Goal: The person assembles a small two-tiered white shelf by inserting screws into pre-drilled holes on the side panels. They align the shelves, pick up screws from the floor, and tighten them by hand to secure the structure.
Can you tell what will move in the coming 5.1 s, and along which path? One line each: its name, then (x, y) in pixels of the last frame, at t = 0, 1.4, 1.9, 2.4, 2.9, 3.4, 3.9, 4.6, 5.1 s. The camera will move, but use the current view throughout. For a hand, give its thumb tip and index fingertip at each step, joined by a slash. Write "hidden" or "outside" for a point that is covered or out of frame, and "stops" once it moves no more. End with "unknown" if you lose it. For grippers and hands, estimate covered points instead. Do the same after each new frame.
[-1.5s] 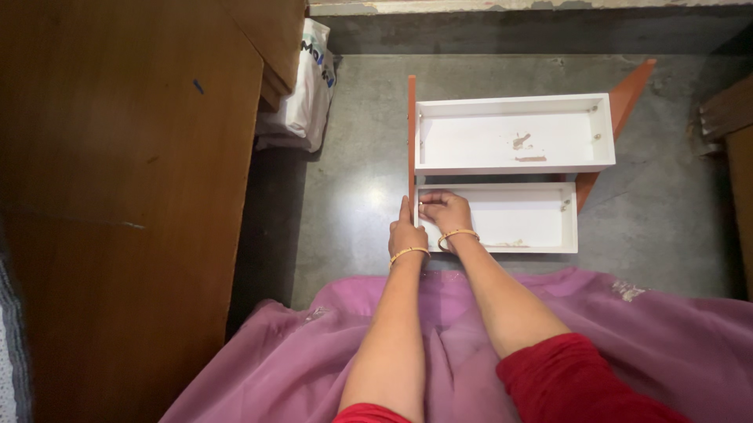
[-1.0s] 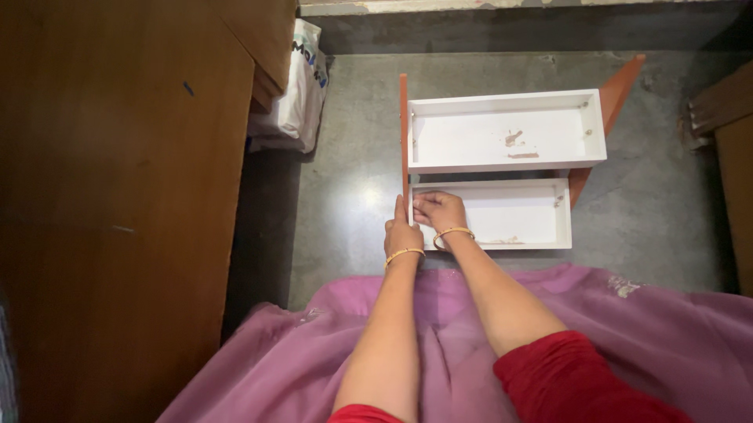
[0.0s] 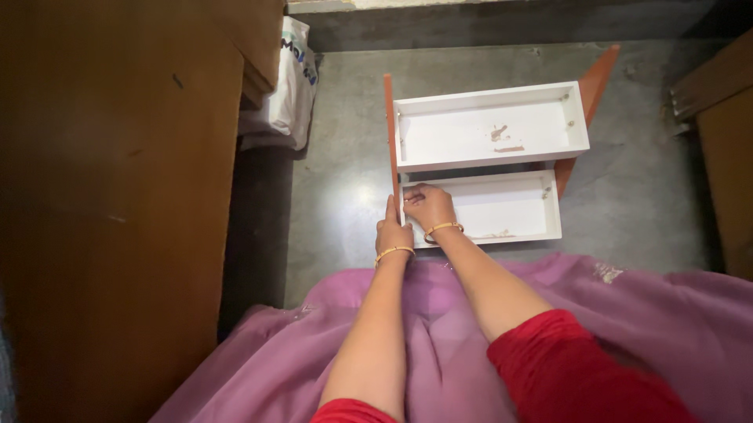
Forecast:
left hand: (408, 226)/(386, 195) (408, 225)/(389, 199) (402, 146)/(384, 129) stops
right hand: (406, 204)/(408, 197) (419, 189)/(413, 191) (406, 122)/(407, 117) (406, 138)/(407, 133) (415, 138)/(409, 126) (413, 136)/(406, 130) (409, 139)/(406, 130) (415, 143)/(411, 131) (409, 141)/(407, 131)

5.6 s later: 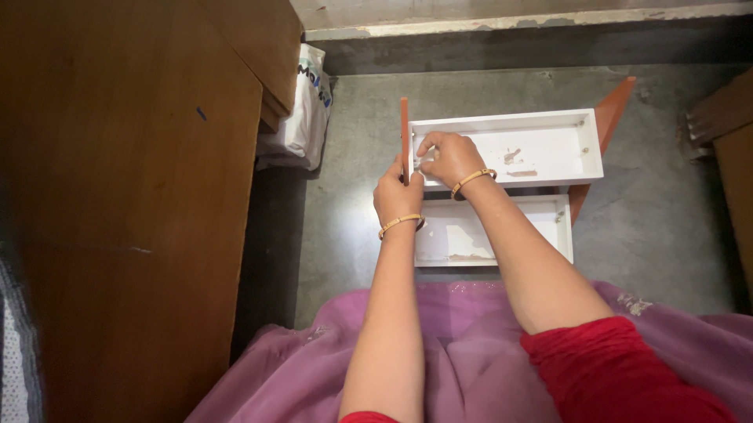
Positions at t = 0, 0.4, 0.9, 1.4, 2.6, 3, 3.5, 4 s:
right hand: (424, 169)/(424, 157) (429, 158)/(430, 151) (445, 149)/(439, 142) (423, 176)/(423, 169) (423, 158)/(429, 158) (420, 160)/(422, 160) stops

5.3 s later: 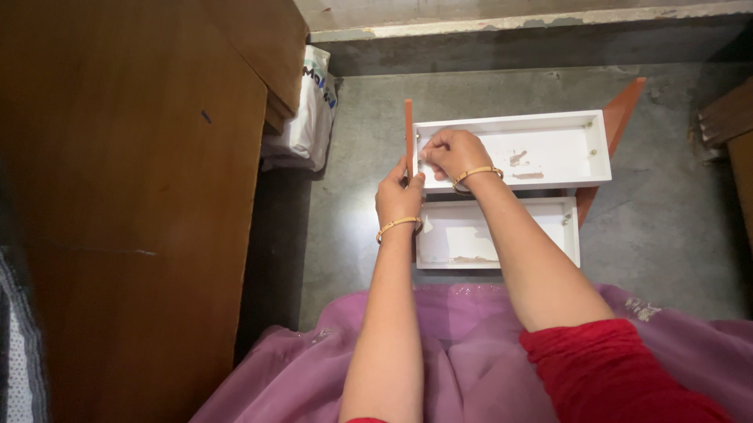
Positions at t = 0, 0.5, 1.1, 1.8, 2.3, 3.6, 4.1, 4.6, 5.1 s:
left hand: (421, 176)/(403, 156) (422, 176)/(403, 156) (422, 176)/(403, 157) (421, 176)/(404, 157) (421, 176)/(405, 156) (421, 176)/(404, 156) (402, 180)/(394, 172) (399, 222)/(397, 214) (404, 242)/(403, 234)
right hand: (424, 154)/(428, 154) (425, 161)/(428, 153) (425, 163)/(429, 154) (425, 159)/(429, 152) (425, 164)/(429, 153) (424, 166)/(424, 162) (425, 174)/(427, 164) (428, 175)/(429, 173) (425, 166)/(425, 162)

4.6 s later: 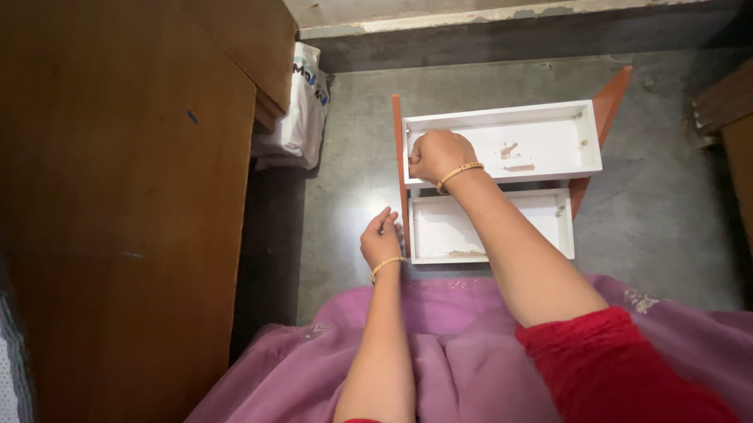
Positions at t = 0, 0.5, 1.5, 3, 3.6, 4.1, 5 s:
left hand: (392, 218)/(389, 210) (397, 238)/(396, 230) (414, 245)/(393, 208) stops
right hand: (417, 170)/(418, 167) (414, 160)/(414, 157) (421, 217)/(420, 220) (416, 212)/(417, 215) (418, 213)/(420, 214) (416, 217)/(417, 211) (420, 208)/(420, 225)

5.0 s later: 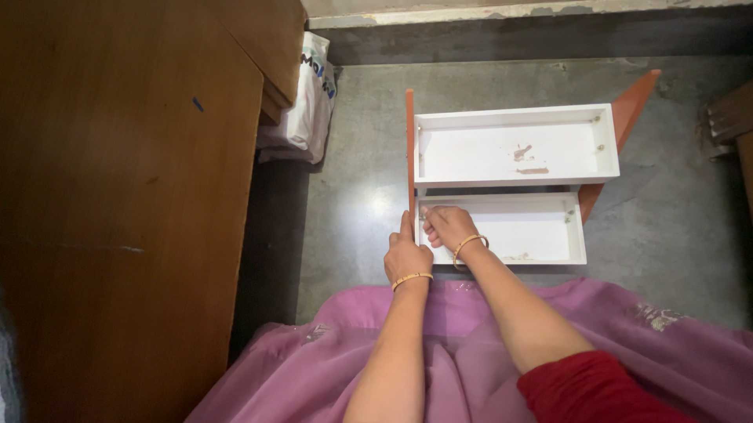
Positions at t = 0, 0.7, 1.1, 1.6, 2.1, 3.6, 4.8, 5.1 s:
right hand: (427, 210)/(426, 227) (435, 223)/(426, 224) (432, 223)/(423, 214) (433, 223)/(425, 216) (430, 224)/(424, 223) (425, 214)/(423, 216) stops

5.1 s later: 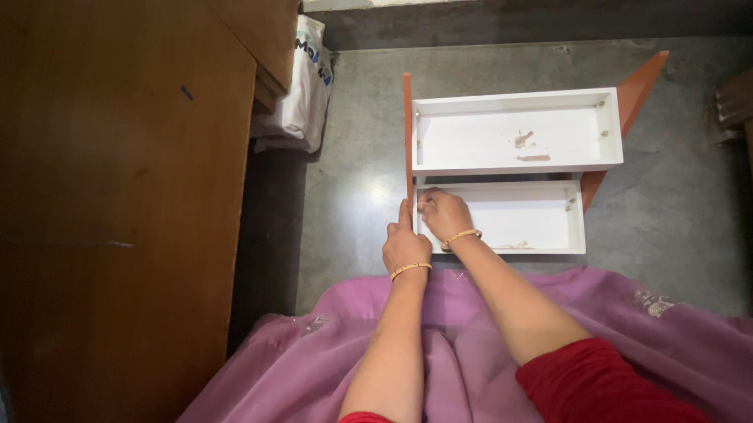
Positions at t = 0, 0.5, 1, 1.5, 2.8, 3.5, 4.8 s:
two-tier white shelf with brown sides: (509, 170) (509, 170) (509, 177) (514, 172) (511, 174) (496, 174) (494, 183)
left hand: (416, 237)/(402, 199) (417, 237)/(401, 199) (395, 173)/(386, 160) (423, 153)/(400, 135) (420, 156)/(396, 134) (578, 162)/(573, 154) (602, 144)/(596, 142)
right hand: (422, 202)/(422, 203) (423, 209)/(421, 212) (434, 143)/(428, 142) (426, 144)/(425, 135) (430, 147)/(431, 139) (600, 142)/(597, 139) (595, 153)/(610, 137)

